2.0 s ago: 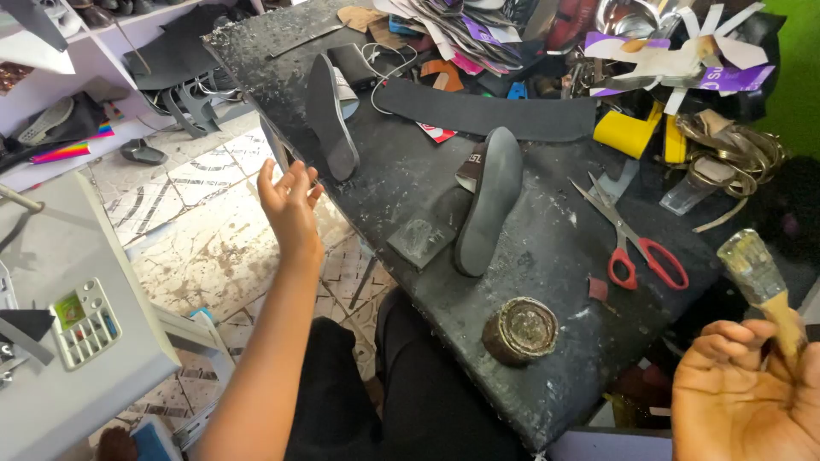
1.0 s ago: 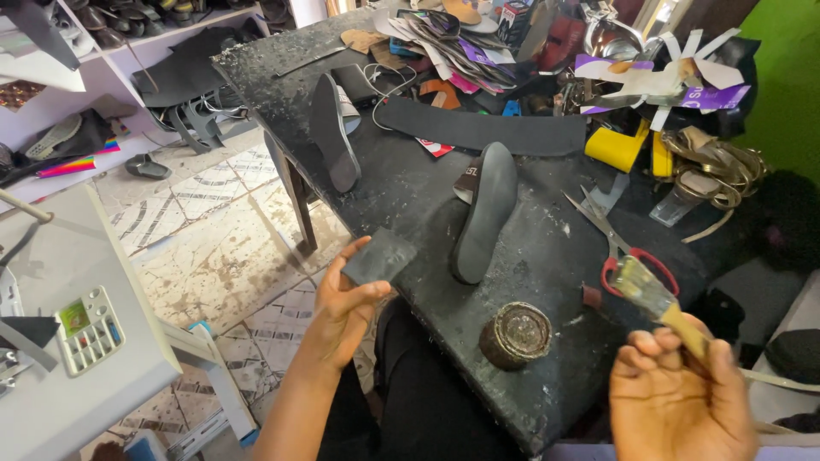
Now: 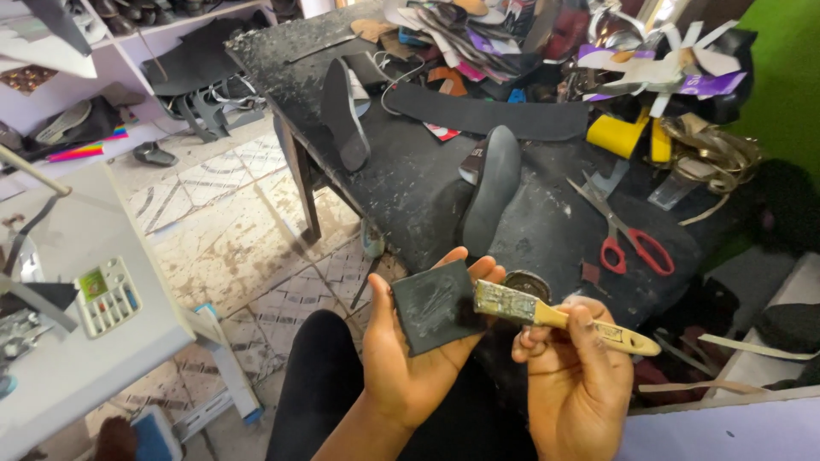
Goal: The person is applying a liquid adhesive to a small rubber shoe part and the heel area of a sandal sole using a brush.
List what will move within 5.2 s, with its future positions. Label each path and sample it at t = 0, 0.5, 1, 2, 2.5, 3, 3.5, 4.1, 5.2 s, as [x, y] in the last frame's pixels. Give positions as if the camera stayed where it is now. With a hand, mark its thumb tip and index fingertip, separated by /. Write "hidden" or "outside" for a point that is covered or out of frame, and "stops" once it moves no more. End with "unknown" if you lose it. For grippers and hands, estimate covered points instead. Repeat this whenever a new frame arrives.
wooden-handled glue brush: [559, 318] [515, 356] [543, 344] [547, 344] [525, 362] [546, 315] [516, 349] [524, 333] [505, 362]
square black rubber heel piece: [437, 306] [427, 315] [424, 315] [431, 320] [432, 320] [436, 325] [435, 331] [440, 337] [422, 323]
left hand: [369, 271]/[461, 248] [350, 274]/[452, 245] [371, 277]/[446, 246] [381, 282]/[450, 252] [393, 290]/[449, 255] [400, 297]/[452, 258] [397, 301]/[456, 266] [402, 304]/[458, 269] [345, 281]/[443, 255]
right hand: [588, 313]/[565, 307] [506, 342]/[505, 327] [505, 324]/[503, 315] [499, 332]/[494, 323] [477, 348]/[481, 338] [496, 313]/[496, 308] [471, 330]/[473, 325] [472, 321]/[475, 311] [467, 336]/[475, 313]

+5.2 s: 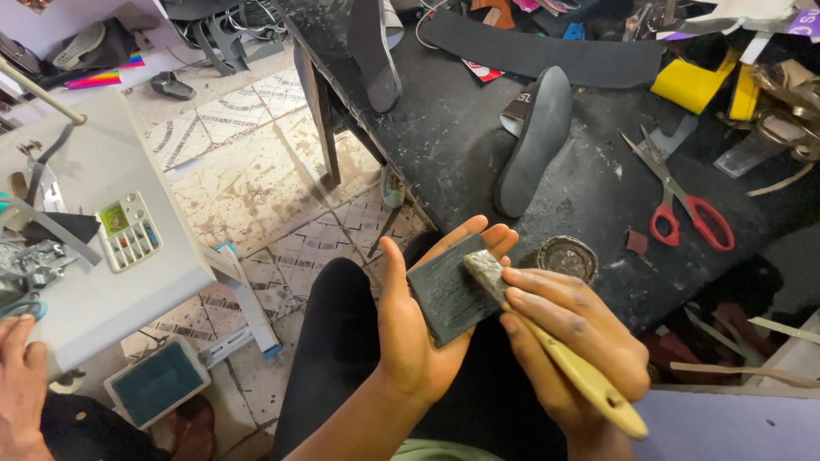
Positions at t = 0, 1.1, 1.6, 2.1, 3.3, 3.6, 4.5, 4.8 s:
wooden-handled glue brush: [548, 341] [600, 367] [536, 316] [560, 369] [533, 361] [528, 330] [516, 381] [485, 363]
square black rubber heel piece: [455, 289] [428, 273] [446, 289] [438, 290] [431, 280] [460, 282] [430, 256] [430, 252]
left hand: [374, 238]/[482, 217] [336, 223]/[447, 200] [364, 241]/[467, 221] [366, 244]/[453, 227] [374, 236]/[446, 213] [406, 237]/[474, 209] [384, 234]/[416, 187] [384, 228]/[415, 183]
right hand: [507, 308]/[518, 284] [560, 367]/[559, 342] [523, 289]/[533, 297] [551, 334]/[559, 368] [508, 343]/[516, 347] [513, 312]/[526, 313] [506, 360]/[518, 372] [476, 338]/[490, 348]

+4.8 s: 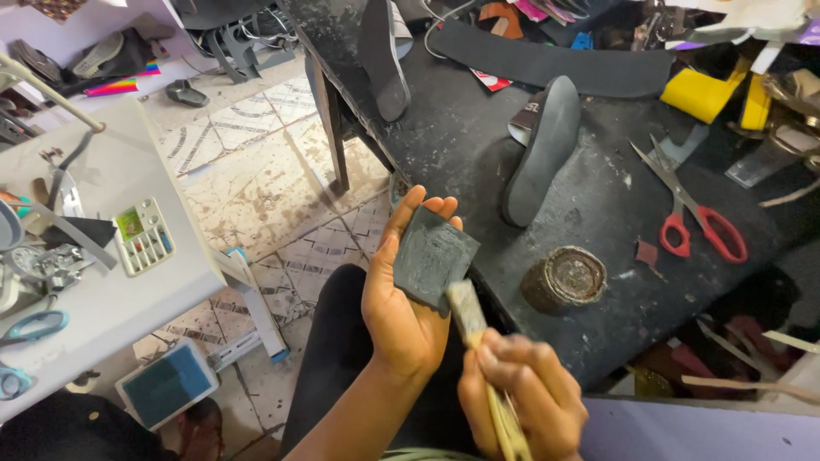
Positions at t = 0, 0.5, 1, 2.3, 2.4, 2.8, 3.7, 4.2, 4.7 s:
wooden-handled glue brush: [488, 370] [626, 380] [757, 341] [608, 264] [606, 263] [591, 265] [622, 296] [739, 247] outside
square black rubber heel piece: [434, 259] [436, 231] [464, 195] [457, 198] stops
round crusty glue tin lid: [574, 275] [574, 275] [574, 275] [577, 245] [577, 247] [572, 240] [569, 240] [575, 244] [568, 263]
left hand: [389, 235]/[420, 190] [377, 206]/[420, 174] [442, 155]/[438, 135] [573, 224]/[582, 220] [571, 223]/[582, 220] [562, 220]/[574, 220] [566, 225]/[594, 218] [581, 251]/[596, 228] [440, 198]/[437, 189]
right hand: [480, 345]/[494, 355] [620, 354]/[628, 373] [796, 343]/[776, 355] [590, 266]/[613, 267] [583, 271]/[604, 267] [571, 271]/[591, 262] [645, 263]/[646, 269] unknown

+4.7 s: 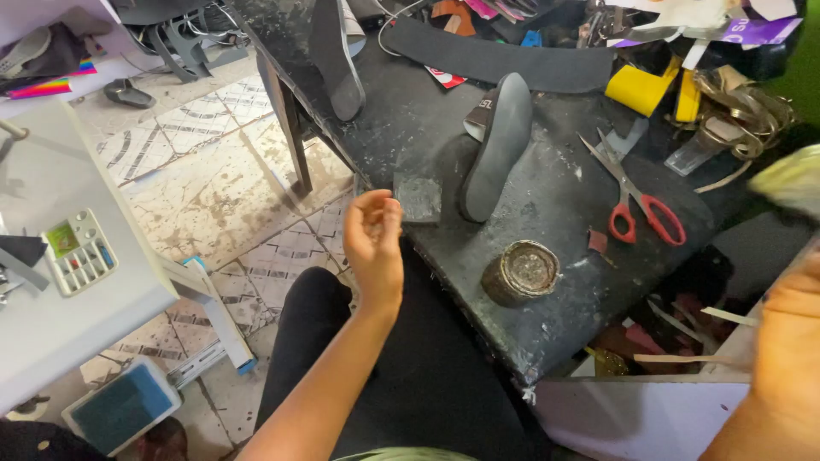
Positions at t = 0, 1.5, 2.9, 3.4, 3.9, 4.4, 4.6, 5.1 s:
wooden-handled glue brush: [801, 182] [536, 305] [541, 283] [546, 284] [499, 332] [517, 307] [527, 297] [509, 320]
square black rubber heel piece: [418, 199] [424, 278] [435, 289] stops
left hand: [402, 204]/[400, 195] [362, 251]/[442, 221] [385, 259]/[456, 231] [386, 261]/[456, 232] stops
right hand: outside/[807, 279] [519, 293]/[542, 284] [519, 274]/[546, 269] [523, 269]/[551, 260] [495, 302]/[529, 289] [495, 295]/[523, 286] [501, 289]/[530, 276] [503, 300]/[531, 282]

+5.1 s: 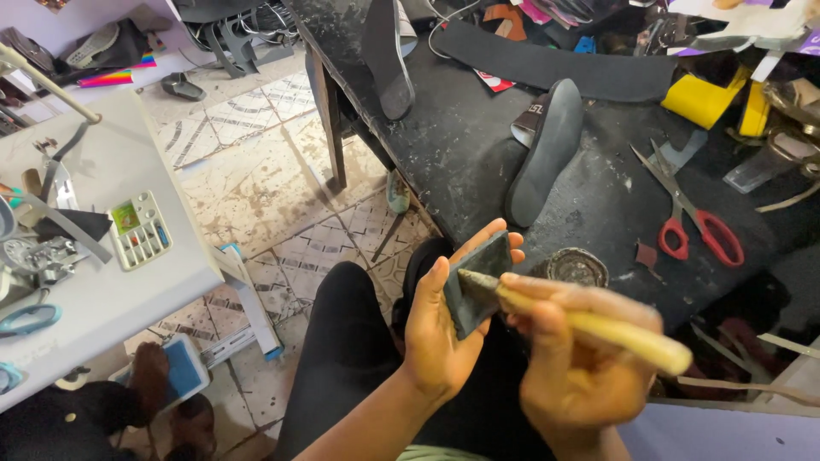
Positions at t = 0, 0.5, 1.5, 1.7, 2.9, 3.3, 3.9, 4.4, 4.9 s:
wooden-handled glue brush: [564, 319] [583, 303] [563, 328] [621, 287] [597, 296] [602, 296] [612, 296] [589, 297] [567, 328]
square black rubber heel piece: [479, 284] [482, 287] [484, 289] [484, 291] [475, 286] [474, 287] [478, 291] [463, 279] [443, 269]
left hand: [438, 256]/[499, 226] [436, 250]/[507, 226] [440, 256]/[507, 231] [438, 253]/[507, 231] [418, 250]/[500, 236] [412, 253]/[496, 238] [419, 256]/[500, 241] [404, 247]/[485, 233] [381, 238]/[466, 224]
right hand: [558, 298]/[589, 282] [557, 303]/[584, 280] [560, 300]/[586, 285] [603, 273]/[633, 263] [571, 283]/[605, 273] [584, 273]/[618, 267] [587, 273]/[621, 270] [569, 282]/[601, 276] [552, 302]/[581, 296]

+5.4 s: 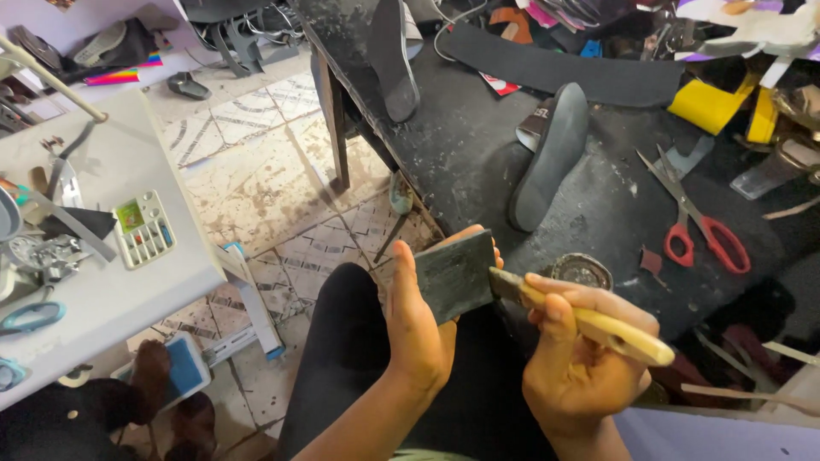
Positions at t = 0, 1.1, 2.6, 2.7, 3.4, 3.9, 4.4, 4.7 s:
wooden-handled glue brush: [575, 316] [539, 301] [549, 370] [577, 341] [558, 365] [577, 360] [582, 336] [601, 342]
square black rubber heel piece: [455, 277] [458, 279] [462, 280] [473, 282] [451, 274] [446, 267] stops
left hand: [393, 241]/[473, 231] [398, 240]/[473, 226] [404, 231]/[486, 228] [414, 233]/[494, 232] [389, 224]/[474, 223] [382, 219]/[462, 212] [383, 229]/[450, 210] [379, 233]/[444, 212]
right hand: [553, 298]/[580, 292] [513, 299]/[537, 274] [519, 369]/[540, 337] [536, 347]/[558, 315] [524, 371]/[544, 334] [543, 360]/[567, 332] [546, 319]/[568, 311] [605, 336]/[621, 329]

